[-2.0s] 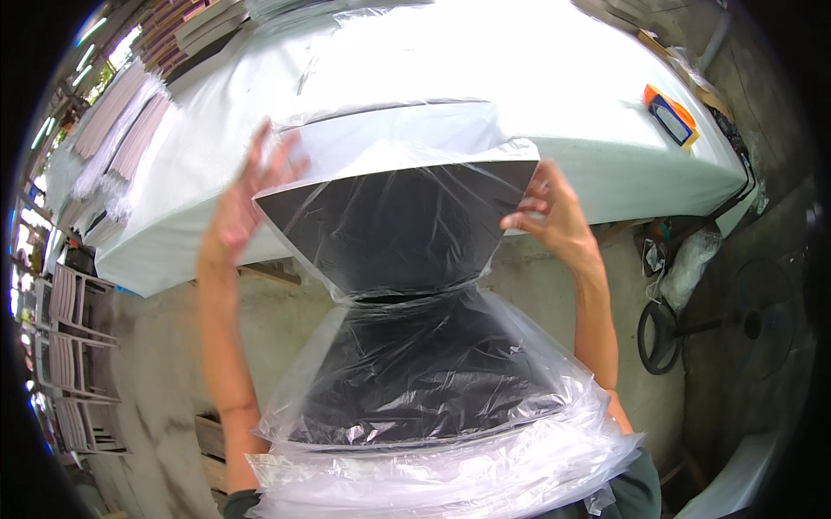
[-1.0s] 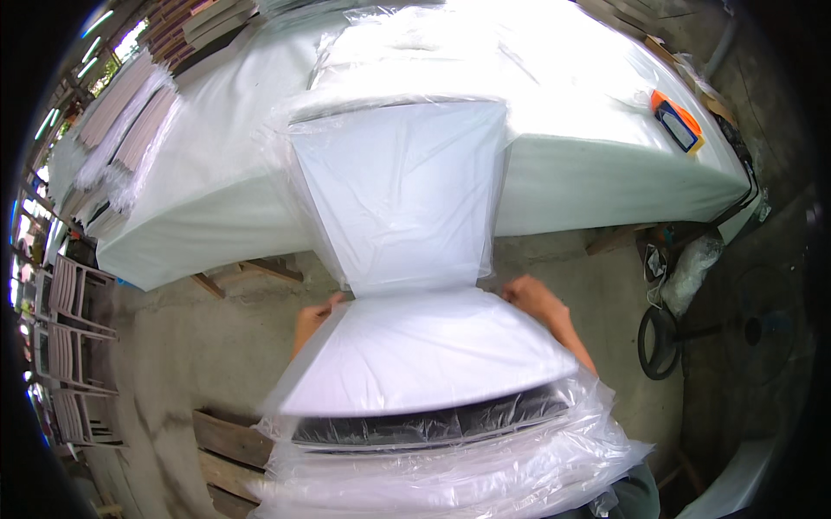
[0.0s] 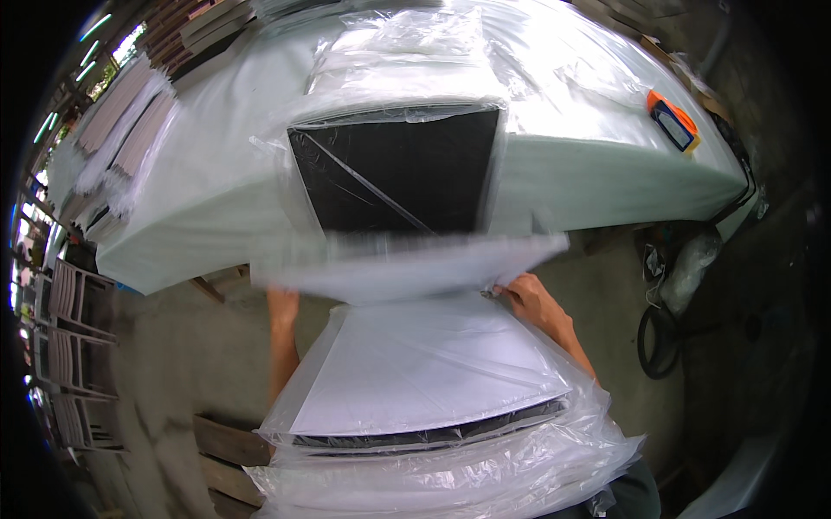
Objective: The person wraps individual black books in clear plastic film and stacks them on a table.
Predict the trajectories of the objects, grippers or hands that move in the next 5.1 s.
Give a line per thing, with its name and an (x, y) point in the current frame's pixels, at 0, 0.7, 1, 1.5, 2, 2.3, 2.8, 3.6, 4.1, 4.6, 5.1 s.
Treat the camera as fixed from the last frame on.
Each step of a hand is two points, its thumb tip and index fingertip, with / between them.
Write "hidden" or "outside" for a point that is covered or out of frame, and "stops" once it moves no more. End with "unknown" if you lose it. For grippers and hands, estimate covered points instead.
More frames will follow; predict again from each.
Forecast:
stack of plastic-wrapped black books: (435, 448) (435, 448) (435, 448) (425, 402) (427, 394) (417, 280) (395, 234) (419, 276) (324, 152) (226, 94) (122, 95)
plastic-wrapped black and white book: (413, 269) (424, 361) (424, 361) (414, 350) (417, 332) hidden hidden hidden hidden hidden hidden
left hand: (300, 262)/(300, 261) (348, 269)/(340, 290) (351, 284)/(339, 299) (289, 389)/(283, 341) (336, 361)/(321, 334) (338, 336)/(327, 306) (333, 257)/(327, 243) (293, 311)/(300, 318) (116, 257)/(159, 272) (109, 159)/(132, 178) unknown
right hand: (509, 292)/(502, 287) (488, 241)/(497, 243) (489, 245)/(497, 247) (571, 405)/(549, 350) (521, 347)/(517, 330) (492, 311)/(503, 277) (467, 222)/(486, 205) (449, 240)/(452, 234) (431, 137)/(438, 143) unknown

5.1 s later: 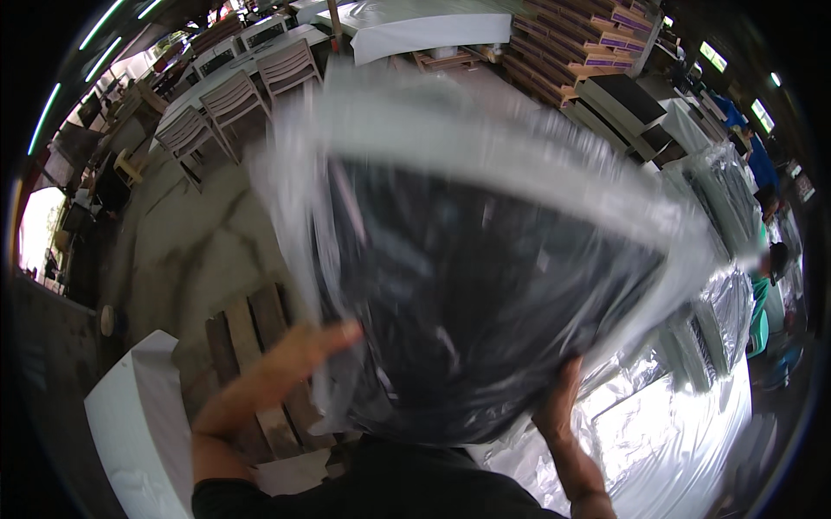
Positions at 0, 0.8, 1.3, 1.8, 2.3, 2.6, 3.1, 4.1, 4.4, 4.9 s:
stack of plastic-wrapped black books: (467, 272) (415, 156) (425, 138) stops
stack of unwrapped black books: (579, 164) (579, 164) (579, 164) (572, 153) (561, 163) (563, 163) (560, 162) (564, 205) (571, 263) (566, 314)
left hand: (345, 320)/(359, 313) (421, 86)/(420, 100) (271, 118)/(276, 118) (315, 173)/(298, 138) unknown
right hand: (562, 359)/(559, 337) (493, 129)/(476, 138) (541, 87)/(564, 102) (601, 164)/(605, 191) (592, 189)/(588, 216) (600, 193)/(592, 214) (594, 197)/(583, 210) (583, 243)/(573, 259) (581, 319)/(563, 326) (580, 372)/(564, 374)

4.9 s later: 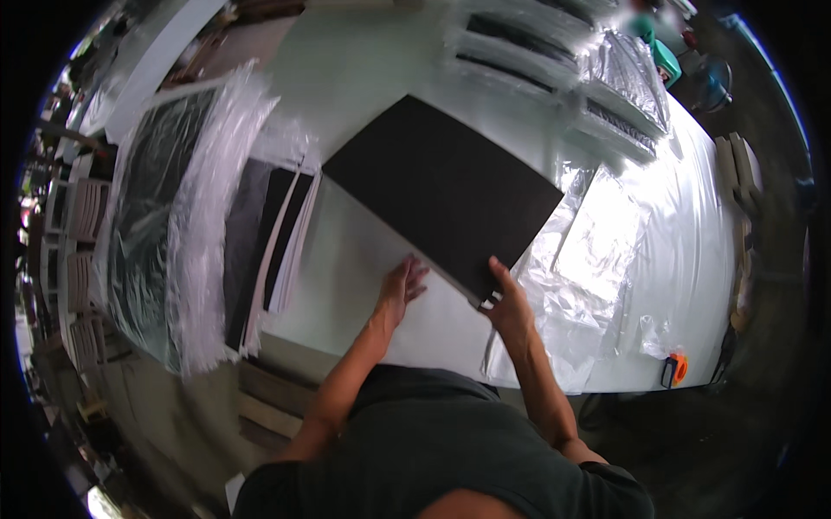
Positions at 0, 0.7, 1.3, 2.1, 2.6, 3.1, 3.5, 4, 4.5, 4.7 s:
stack of unwrapped black books: (444, 197) (437, 190) (434, 171) (429, 182) (426, 192) (473, 264) (465, 301) (445, 291) (450, 280) (461, 271)
left hand: (402, 260)/(410, 257) (410, 252)/(403, 253) (414, 227)/(406, 232) (425, 247)/(412, 237) (399, 245)/(394, 233) (387, 276)/(408, 243) (376, 371)/(312, 279) (373, 385)/(303, 251) (374, 368)/(328, 252) (384, 363)/(331, 239)
right hand: (493, 262)/(483, 265) (504, 233)/(509, 243) (464, 133)/(478, 115) (470, 126)/(469, 138) (474, 171)/(480, 157) (551, 319)/(562, 256) (524, 310)/(531, 261) (563, 272)/(562, 215) (585, 260)/(567, 214) (596, 246)/(568, 211)

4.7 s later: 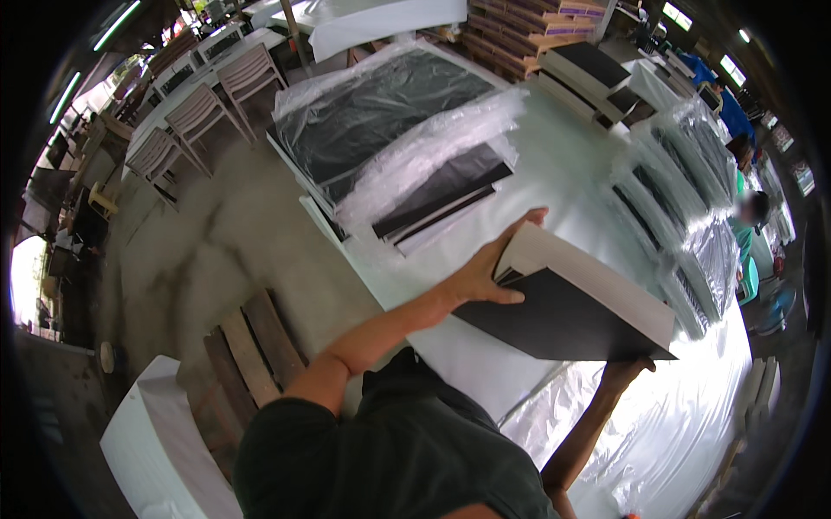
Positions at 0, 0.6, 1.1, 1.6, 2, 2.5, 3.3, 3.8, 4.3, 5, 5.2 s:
stack of unwrapped black books: (574, 301) (572, 302) (570, 328) (564, 308) (575, 312) (595, 340) (529, 314) (522, 309) (518, 310) (520, 294) (526, 306)
left hand: (519, 308)/(540, 214) (525, 303)/(535, 229) (505, 321)/(510, 277) (492, 295)/(501, 255) (492, 300)/(507, 253) (542, 341)/(566, 265) (435, 291)/(441, 258) (430, 298)/(433, 242) (407, 286)/(426, 255) stops
right hand: (649, 349)/(638, 322) (634, 362)/(637, 338) (620, 376)/(623, 344) (624, 372)/(633, 340) (646, 378)/(639, 347) (647, 408)/(650, 362) (609, 365)/(614, 326) (582, 370)/(594, 331) (591, 352)/(591, 329) (576, 342)/(585, 323) (578, 351)/(590, 330)

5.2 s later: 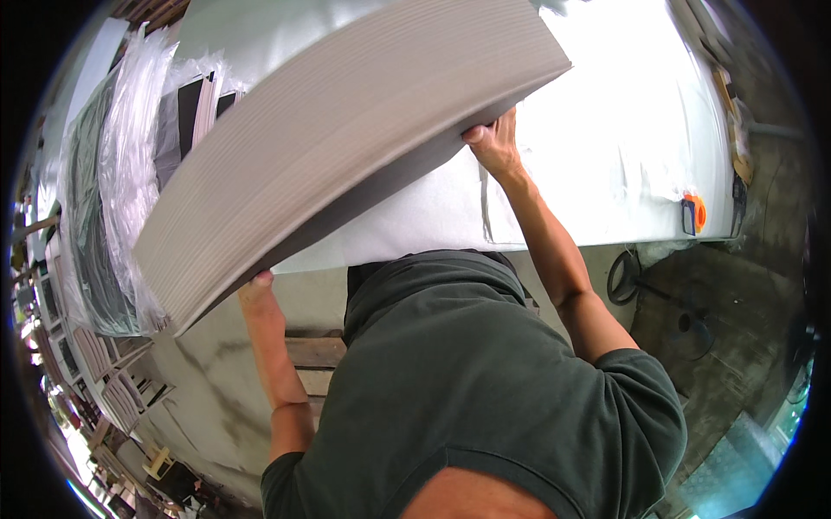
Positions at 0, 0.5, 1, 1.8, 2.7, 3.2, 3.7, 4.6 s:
stack of unwrapped black books: (351, 149) (363, 136) (349, 119) (355, 122) (425, 90) (470, 161) (526, 202) (533, 243)
left hand: (253, 269)/(238, 225) (297, 244)/(263, 194) (285, 223)/(256, 175) (294, 240)/(278, 179) (322, 219)/(341, 141) (358, 200)/(366, 165) (438, 249)/(436, 219) (525, 277)/(526, 267)
right hand: (450, 129)/(450, 85) (489, 120)/(460, 88) (484, 89)/(469, 60) (446, 163)/(472, 54) (572, 231)/(614, 144) (575, 233)/(608, 183) (617, 199)/(612, 184) (539, 288)/(560, 253)

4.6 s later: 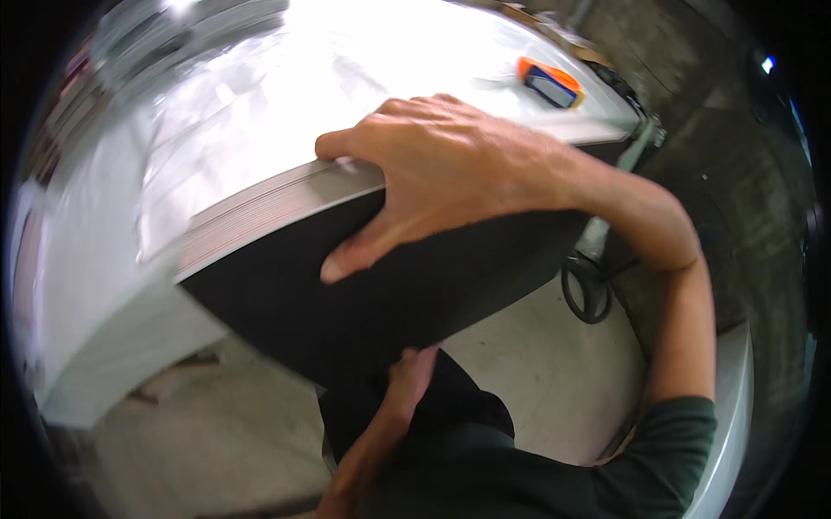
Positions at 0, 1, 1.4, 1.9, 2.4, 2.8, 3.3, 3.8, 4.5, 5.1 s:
stack of unwrapped black books: (390, 266) (375, 251) (352, 267) (368, 264) (360, 278) stops
clear plastic bag: (247, 123) (247, 123) (247, 123) (247, 123) (281, 130) (299, 113) (274, 91) (291, 83) (297, 75) (416, 179)
left hand: (435, 342)/(432, 330) (464, 302)/(478, 286) (459, 343)/(441, 320) (290, 343)/(272, 323) (334, 82)/(296, 17) (280, 39)/(278, 27) (303, 1)/outside (354, 52)/(341, 67) (386, 19)/(373, 50) (534, 245)/(478, 158)
right hand: (339, 259)/(352, 167) (353, 365)/(332, 360) (420, 311)/(424, 278) (483, 208)/(455, 206) (380, 147)/(377, 137) (375, 95)/(380, 84) (331, 101)/(314, 95) (371, 116)/(362, 68) (394, 108)/(402, 44) (562, 152)/(543, 159)

